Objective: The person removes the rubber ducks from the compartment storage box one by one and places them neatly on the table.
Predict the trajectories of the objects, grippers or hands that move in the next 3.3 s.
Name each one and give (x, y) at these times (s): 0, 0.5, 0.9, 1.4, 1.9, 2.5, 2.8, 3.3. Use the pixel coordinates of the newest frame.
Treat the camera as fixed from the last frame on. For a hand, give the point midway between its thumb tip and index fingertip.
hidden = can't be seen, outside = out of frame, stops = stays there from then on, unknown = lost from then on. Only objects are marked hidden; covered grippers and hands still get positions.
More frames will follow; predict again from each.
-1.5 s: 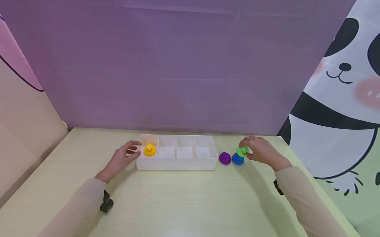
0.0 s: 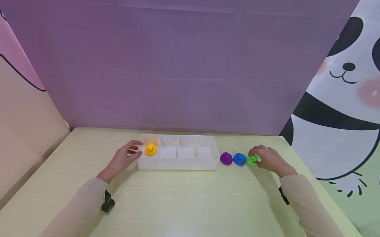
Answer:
right hand: (258, 159) (258, 159) (258, 158) (258, 153) (248, 150) (234, 148) (226, 147) (212, 145)

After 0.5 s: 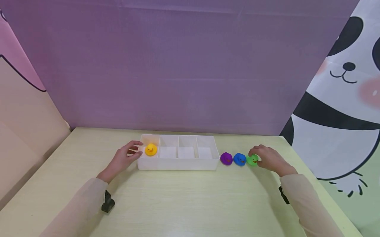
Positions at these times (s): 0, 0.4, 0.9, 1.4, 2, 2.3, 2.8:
right hand: (258, 159) (258, 158) (258, 153) (248, 151) (234, 148) (226, 147) (212, 146)

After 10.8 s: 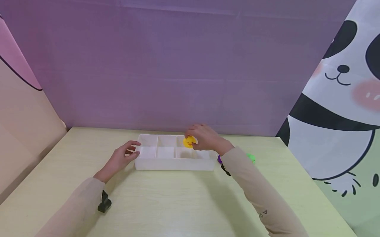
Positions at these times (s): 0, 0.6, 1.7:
yellow rubber duck: hidden (203, 145) (233, 151)

